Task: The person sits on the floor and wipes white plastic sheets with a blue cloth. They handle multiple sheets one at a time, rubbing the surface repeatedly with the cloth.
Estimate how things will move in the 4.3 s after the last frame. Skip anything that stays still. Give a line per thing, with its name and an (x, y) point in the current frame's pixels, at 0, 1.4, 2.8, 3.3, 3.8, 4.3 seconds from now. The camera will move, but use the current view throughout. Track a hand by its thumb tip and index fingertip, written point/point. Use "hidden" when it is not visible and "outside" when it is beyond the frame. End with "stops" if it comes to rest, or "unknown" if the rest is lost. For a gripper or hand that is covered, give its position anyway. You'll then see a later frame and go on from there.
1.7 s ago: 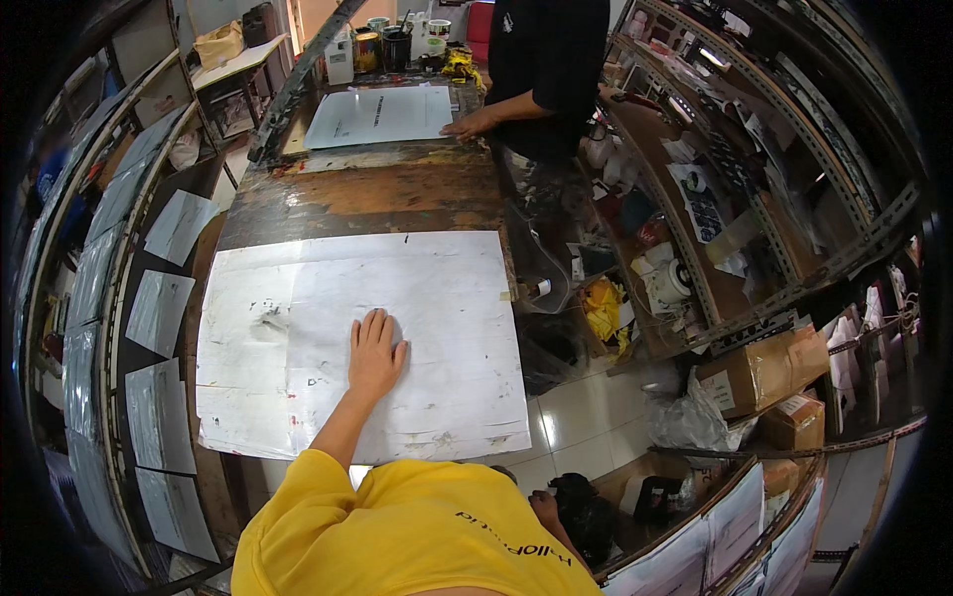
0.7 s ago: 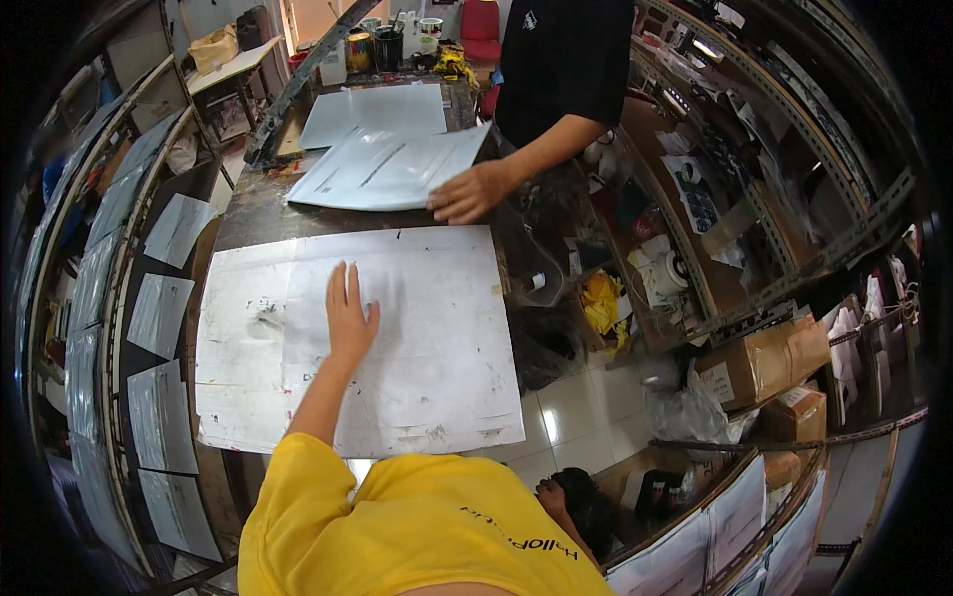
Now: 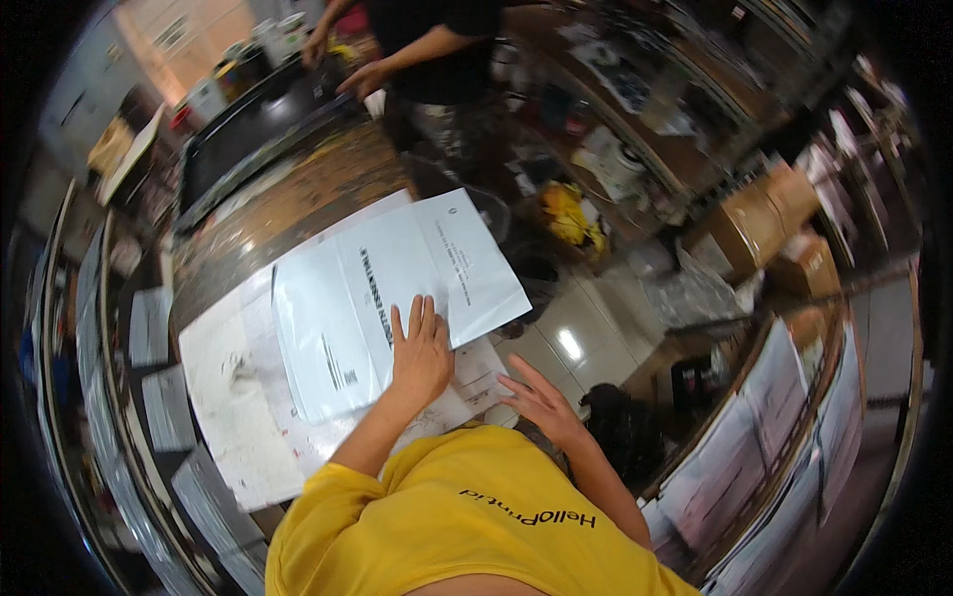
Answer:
white printed plastic mailer: (396, 301) (834, 419) hidden hidden (850, 393) (850, 393)
white printed plastic mailer: (192, 163) (192, 163) (192, 163) (192, 163) (428, 282) (623, 311)
left hand: (444, 347)/(438, 319) (665, 329)/(660, 305) (390, 358)/(364, 336) (305, 288)/(290, 246) (432, 331)/(427, 300) (571, 400)/(577, 350)
right hand: (517, 399)/(516, 357) (848, 503)/(849, 506) (589, 318)/(584, 308) (590, 361)/(586, 350) (527, 389)/(515, 363) (647, 294)/(652, 272)

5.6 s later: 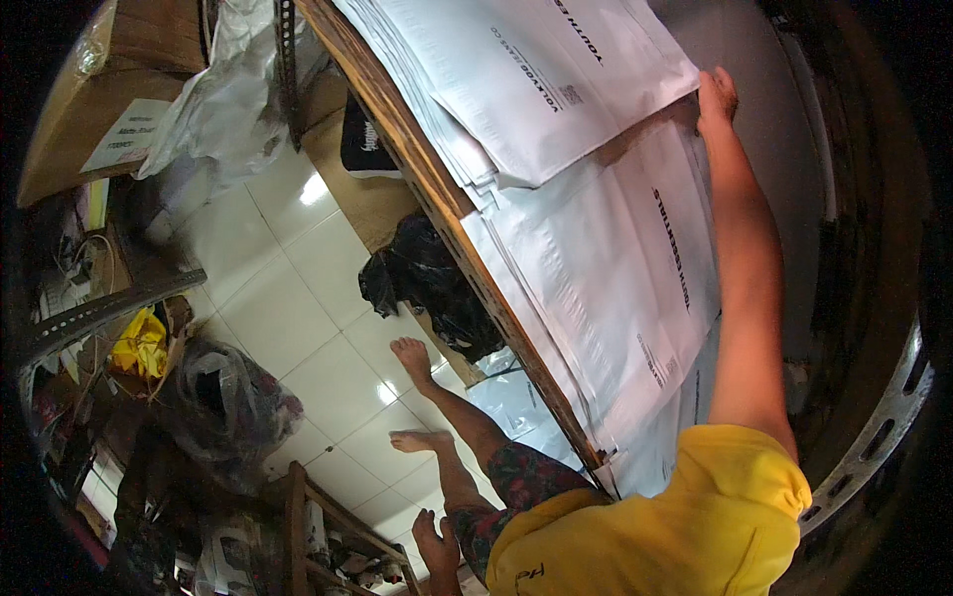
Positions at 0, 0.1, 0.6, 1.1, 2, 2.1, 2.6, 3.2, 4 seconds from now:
stack of white printed mailers: (610, 276) (610, 276) (610, 264) (614, 270) (614, 258) (608, 264) (598, 290) (648, 424) hidden
left hand: (444, 522)/(430, 515) (445, 521)/(431, 514) (443, 522)/(431, 515) (441, 519)/(428, 512) (430, 516)/(416, 510) (433, 515)/(420, 509) (453, 520)/(441, 512) (462, 537)/(455, 526) (527, 519)/(531, 504)
right hand: (702, 78)/(715, 73) (717, 107)/(733, 101) (718, 174)/(717, 168) (712, 172)/(715, 162) (733, 183)/(745, 174) (728, 196)/(741, 185) (683, 230)/(694, 208) (427, 492)/(409, 482) (424, 480)/(408, 462)

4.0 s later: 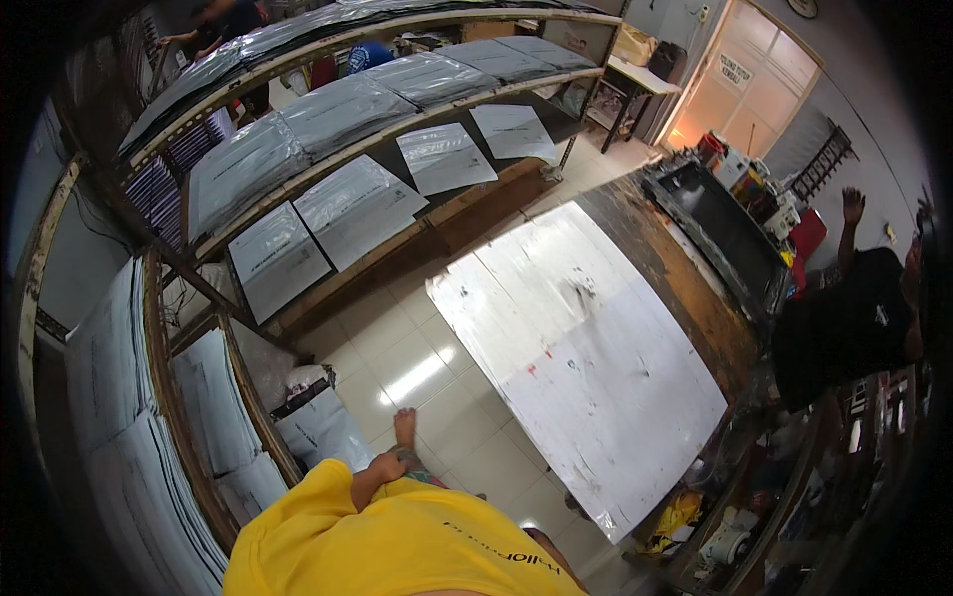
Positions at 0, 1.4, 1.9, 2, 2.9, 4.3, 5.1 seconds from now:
left hand: (406, 463)/(395, 463) (340, 266)/(333, 273) (455, 226)/(449, 232) (463, 221)/(457, 227) (584, 136)/(579, 142) (586, 122)/(583, 129) (524, 84)/(526, 90)
right hand: (515, 532)/(518, 529) (471, 214)/(473, 209) (500, 207)/(505, 208) (513, 196)/(517, 198) (632, 119)/(632, 120) (609, 81)/(605, 84) (526, 53)/(523, 57)

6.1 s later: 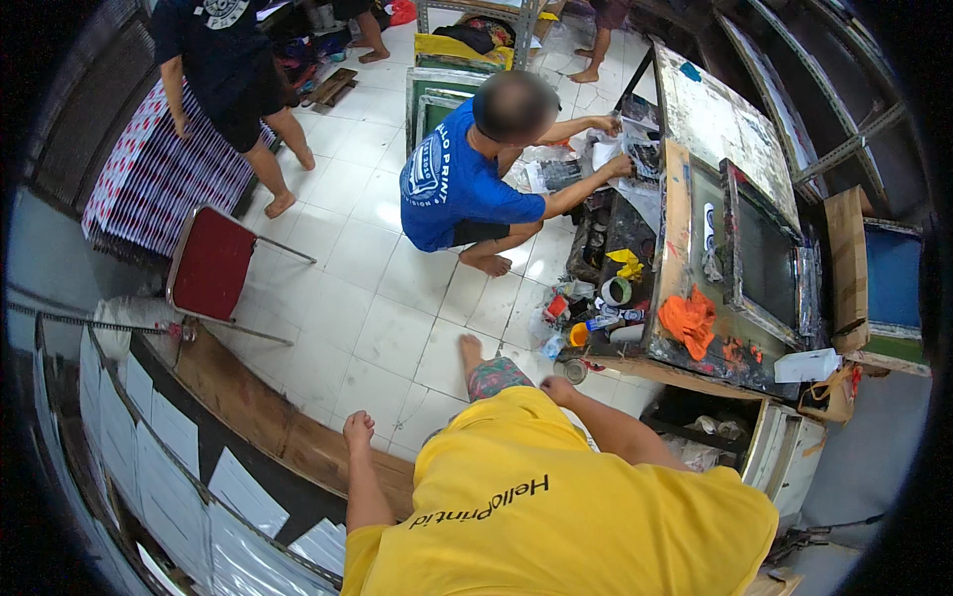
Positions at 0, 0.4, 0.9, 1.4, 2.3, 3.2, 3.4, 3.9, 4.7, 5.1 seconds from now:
left hand: (360, 413)/(362, 415) (364, 409)/(363, 412) (308, 273)/(311, 279) (284, 190)/(285, 195) (324, 132)/(322, 137) (501, 26)/(512, 22) (513, 29)/(526, 22) (525, 35)/(540, 30) stops
right hand: (533, 391)/(538, 391) (449, 311)/(452, 310) (414, 267)/(419, 272) (369, 236)/(375, 244) (366, 168)/(368, 177) (353, 155)/(353, 165) (351, 153)/(351, 162) (367, 139)/(368, 150) (541, 58)/(544, 62) (563, 71)/(572, 81)

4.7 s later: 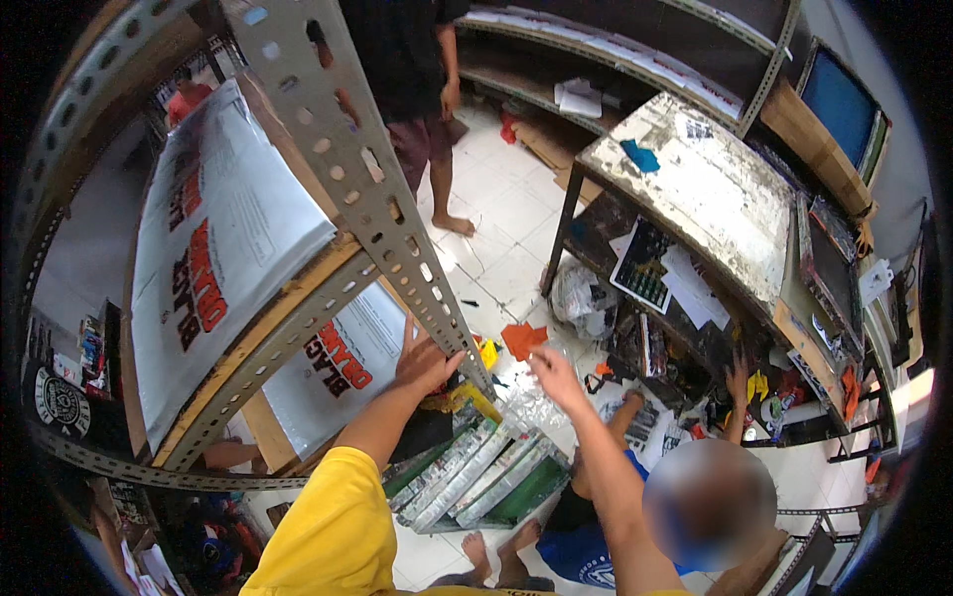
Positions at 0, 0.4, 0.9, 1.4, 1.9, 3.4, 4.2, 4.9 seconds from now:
small clear plastic bottle: hidden hidden hidden hidden hidden (518, 323) outside outside
left hand: (463, 358)/(453, 328) (468, 360)/(459, 333) (462, 358)/(456, 333) (451, 355)/(439, 336) (456, 355)/(446, 337) (459, 357)/(446, 333) (450, 387)/(447, 362) outside
right hand: (530, 361)/(527, 354) (535, 321)/(543, 312) (523, 395)/(521, 394) (482, 507)/(483, 503) (497, 459)/(497, 458) (521, 347)/(540, 310) outside outside

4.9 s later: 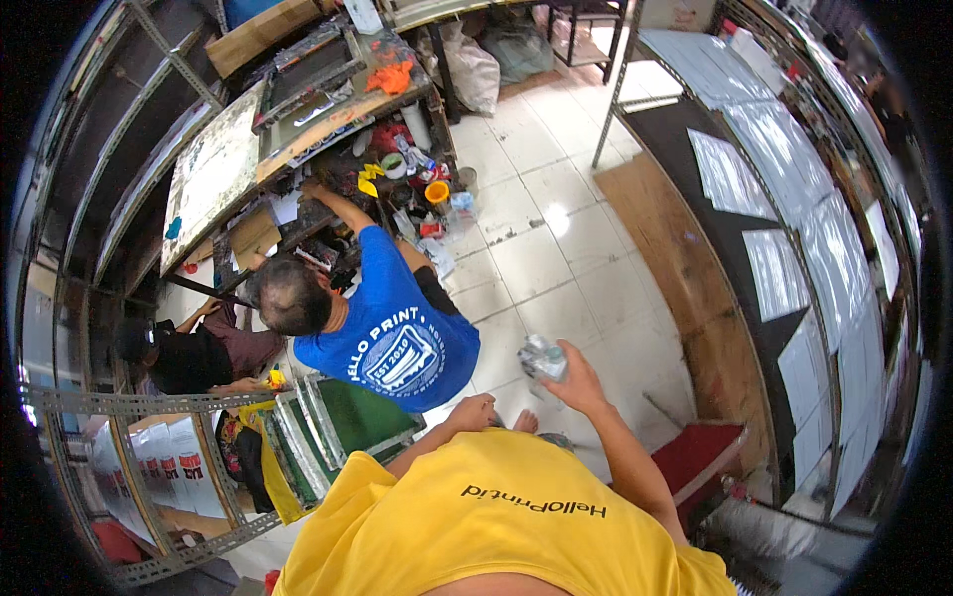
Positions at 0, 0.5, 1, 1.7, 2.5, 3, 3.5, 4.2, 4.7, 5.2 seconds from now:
small clear plastic bottle: (542, 359) (603, 245) (570, 114) (548, 31) (653, 22) (711, 50) (760, 103) (833, 204) (865, 277) (886, 327)
left hand: (493, 405)/(494, 404) (554, 265)/(546, 255) (568, 124)/(561, 114) (542, 35)/(540, 31) (646, 19)/(651, 17) (703, 43)/(715, 51) (755, 92)/(766, 103) (830, 195)/(838, 208) (863, 268)/(866, 276) (884, 318)/(886, 323)
right hand: (545, 382)/(562, 344) (604, 260)/(620, 235) (576, 115)/(577, 100) (552, 32)/(555, 28) (650, 25)/(661, 26) (710, 45)/(716, 58) (759, 101)/(762, 115) (768, 188)/(764, 191) (823, 295)/(819, 299) (838, 347)/(833, 351)

